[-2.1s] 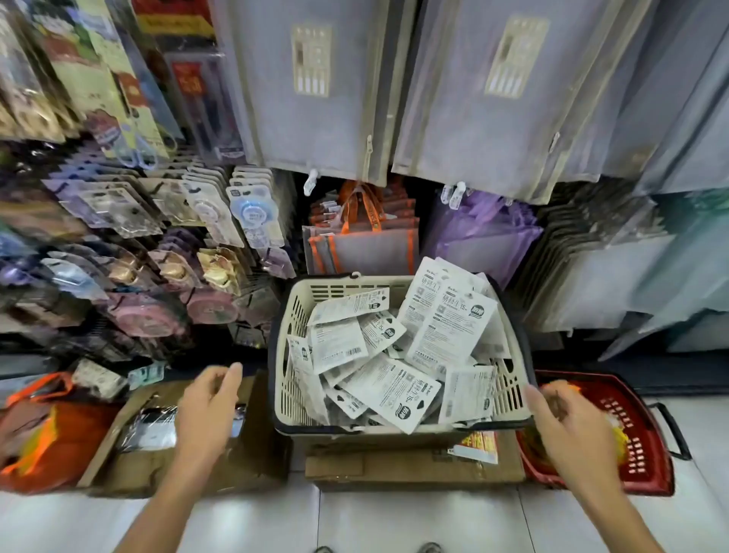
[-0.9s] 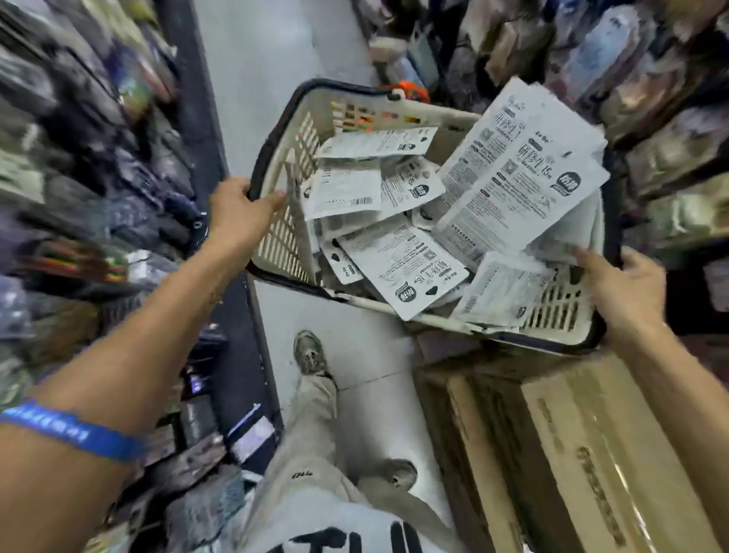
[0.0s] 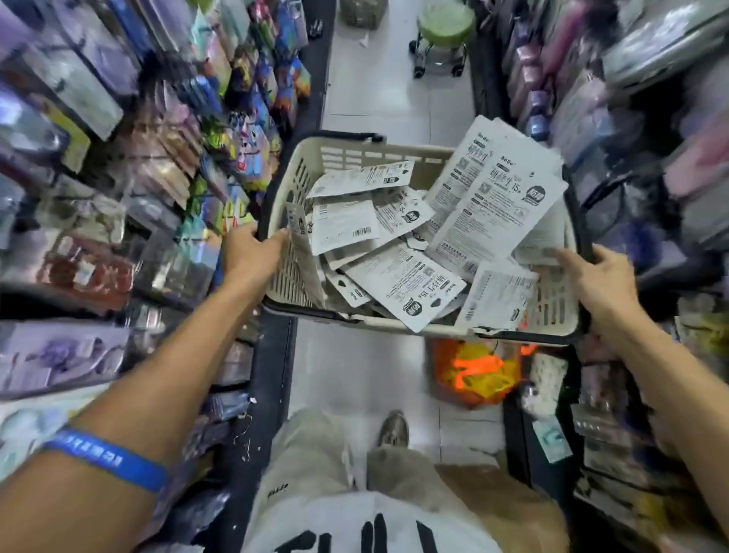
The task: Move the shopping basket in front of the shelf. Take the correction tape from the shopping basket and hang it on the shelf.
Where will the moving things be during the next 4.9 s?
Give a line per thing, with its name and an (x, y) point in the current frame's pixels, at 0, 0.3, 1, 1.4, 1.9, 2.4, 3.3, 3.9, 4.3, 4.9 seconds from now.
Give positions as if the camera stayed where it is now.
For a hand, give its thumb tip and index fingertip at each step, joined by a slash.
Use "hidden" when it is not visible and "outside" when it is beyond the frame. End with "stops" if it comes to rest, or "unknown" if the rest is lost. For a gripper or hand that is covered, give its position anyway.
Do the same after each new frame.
beige shopping basket with black rim: (424, 237) (421, 72) outside outside outside outside (366, 55) (361, 28) (360, 40) (360, 40)
left hand: (287, 218)/(285, 229) (311, 56)/(308, 62) outside outside outside outside (367, 55)/(370, 60) (368, 24)/(361, 29) (358, 28)/(353, 27) (343, 12)/(342, 9)
right hand: (549, 235)/(550, 240) (519, 57)/(522, 69) outside outside outside outside (363, 8)/(366, 11) outside (348, 9)/(335, 6) (345, 8)/outside

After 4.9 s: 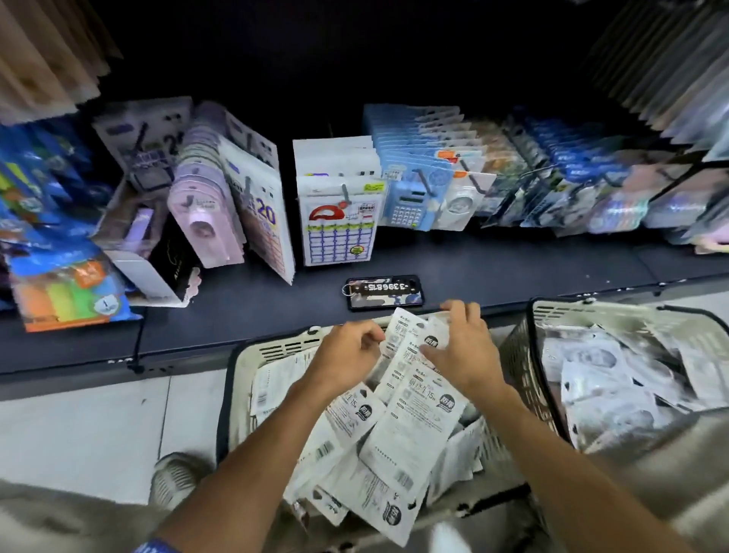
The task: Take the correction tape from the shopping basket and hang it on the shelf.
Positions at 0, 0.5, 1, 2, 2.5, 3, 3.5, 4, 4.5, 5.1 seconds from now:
white correction tape pack: hidden hidden hidden (410, 410) (428, 395) (420, 399) (403, 351) (333, 317) (163, 162) (36, 65)
white correction tape pack: hidden hidden hidden hidden (359, 365) (334, 368) (331, 368) (289, 326) (104, 213) outside
left hand: (374, 348)/(387, 343) (335, 402)/(347, 398) (491, 433)/(429, 295) (398, 411)/(396, 341) (360, 380)/(371, 371) (341, 374)/(344, 357) (339, 363)/(326, 337) (312, 328)/(288, 296) (117, 183)/(102, 144) outside
right hand: (419, 350)/(440, 309) (410, 358)/(429, 365) (466, 292)/(500, 323) (410, 365)/(390, 372) (415, 348)/(404, 353) (417, 358)/(409, 373) (381, 345)/(388, 356) (338, 327)/(346, 345) (141, 166)/(178, 169) (28, 52)/(114, 43)

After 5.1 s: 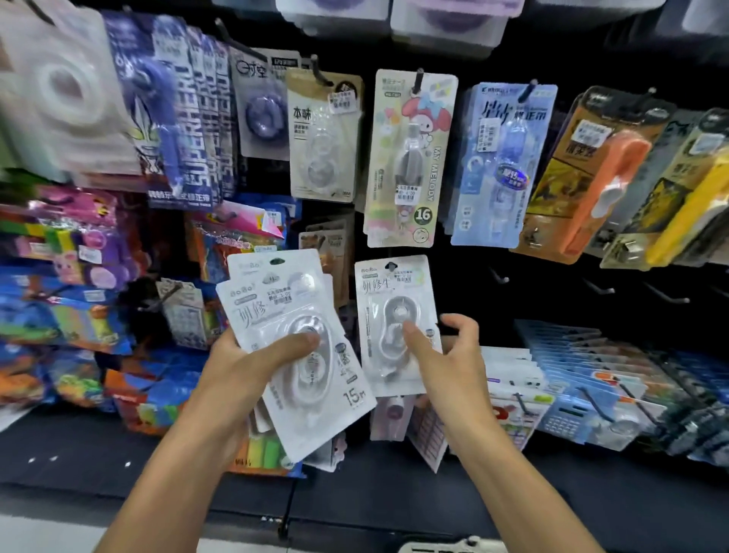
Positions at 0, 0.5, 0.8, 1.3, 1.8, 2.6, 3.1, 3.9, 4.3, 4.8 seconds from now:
beige shopping basket with black rim: (456, 547) (456, 547) (456, 547) (456, 547) (456, 547) (456, 547) outside outside outside outside
white correction tape pack: (298, 363) (378, 325) (399, 335) hidden hidden hidden hidden hidden hidden hidden
white correction tape pack: hidden (307, 339) (280, 327) (367, 315) (402, 335) hidden hidden hidden hidden hidden
white correction tape pack: hidden hidden (291, 412) (337, 405) (291, 331) (383, 318) (384, 295) stops
left hand: (316, 349)/(306, 326) (335, 330)/(323, 311) (301, 323)/(290, 298) (361, 322)/(350, 310) (271, 304)/(287, 288) (338, 321)/(326, 288) outside (331, 545)/(345, 518) outside outside
right hand: (408, 325)/(435, 314) (383, 342)/(393, 338) (414, 346)/(423, 335) (372, 358)/(379, 356) (421, 361)/(427, 342) (408, 353)/(422, 327) outside outside outside outside

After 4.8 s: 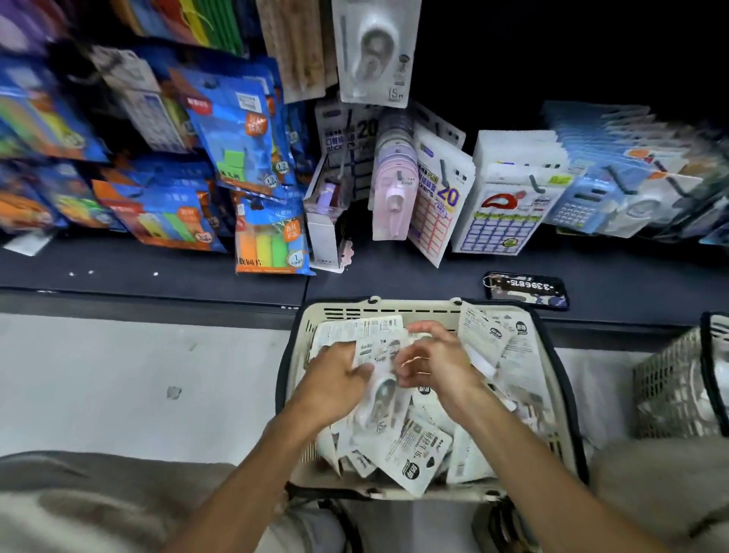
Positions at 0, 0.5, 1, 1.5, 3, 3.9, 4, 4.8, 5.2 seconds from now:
white correction tape pack: hidden hidden hidden hidden (359, 336) (334, 159) (330, 133) (383, 19) outside
white correction tape pack: hidden (350, 353) (346, 341) (345, 338) (299, 300) (257, 88) (247, 93) (226, 21) (317, 8)
white correction tape pack: (378, 390) (293, 302) (320, 309) (327, 321) hidden hidden hidden (169, 65) (269, 118)
left hand: (366, 359)/(375, 362) (268, 277)/(274, 269) (331, 288)/(345, 303) (363, 334)/(362, 315) (322, 300)/(303, 282) (324, 128)/(321, 125) (301, 95)/(314, 105) (197, 22)/(189, 1) (238, 23)/(256, 10)
right hand: (410, 357)/(400, 335) (369, 356)/(359, 341) (374, 315)/(368, 325) (387, 320)/(398, 299) (416, 363)/(385, 328) (336, 191)/(371, 144) (351, 147)/(387, 83) (390, 99)/(398, 54) (368, 78)/(366, 82)

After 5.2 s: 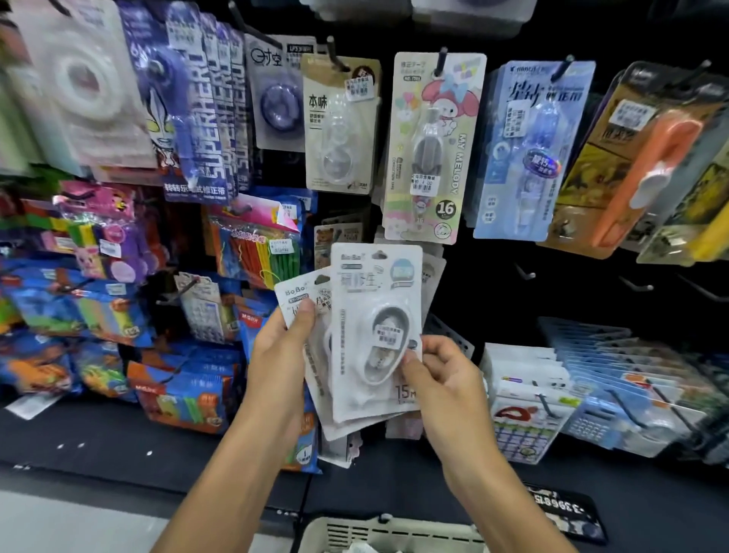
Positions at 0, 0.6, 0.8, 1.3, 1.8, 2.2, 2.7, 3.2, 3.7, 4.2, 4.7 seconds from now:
white correction tape pack: (377, 331) (413, 297) (413, 297) hidden hidden hidden hidden hidden hidden hidden hidden
white correction tape pack: (313, 353) (323, 333) (359, 338) (411, 332) (399, 304) stops
left hand: (307, 301)/(322, 293) (299, 284)/(314, 277) (334, 277)/(341, 276) (349, 322)/(336, 264) (379, 523)/(376, 494) outside outside (383, 535)/(388, 544) outside outside outside
right hand: (403, 346)/(402, 349) (394, 361)/(414, 329) (374, 366)/(373, 344) (430, 346)/(419, 336) outside outside outside outside outside outside outside

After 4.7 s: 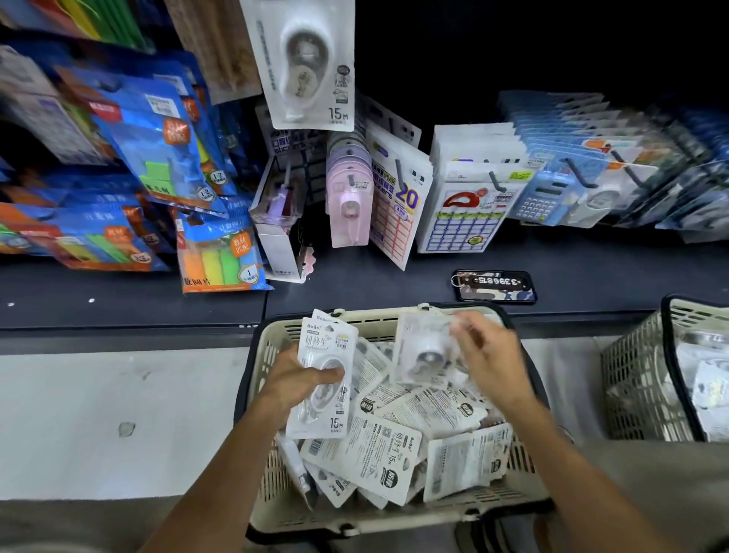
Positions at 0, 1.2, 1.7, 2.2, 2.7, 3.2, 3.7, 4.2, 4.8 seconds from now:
white correction tape pack: hidden (353, 436) (391, 311) (386, 224) (295, 41) (277, 6) hidden hidden hidden
white correction tape pack: (427, 348) (316, 363) (344, 335) (321, 284) (99, 111) (171, 109) (273, 16) (299, 56) outside
white correction tape pack: (321, 376) hidden hidden hidden hidden hidden (158, 120) (119, 99) (183, 21)
white correction tape pack: hidden hidden hidden hidden hidden hidden outside outside (37, 17)
left hand: (344, 376)/(333, 351) (337, 345)/(323, 332) (355, 290)/(365, 296) (347, 260)/(335, 238) (116, 49)/(103, 30) (178, 43)/(152, 23) (157, 56)/(145, 25) (77, 16)/(68, 7) (96, 6)/outside
right hand: (458, 325)/(446, 324) (358, 436)/(346, 426) (420, 258)/(413, 259) (366, 233)/(377, 194) (282, 42)/(298, 27) (302, 83)/(333, 57) (309, 72)/(304, 70) (317, 146)/(335, 144) (265, 74)/(255, 77)

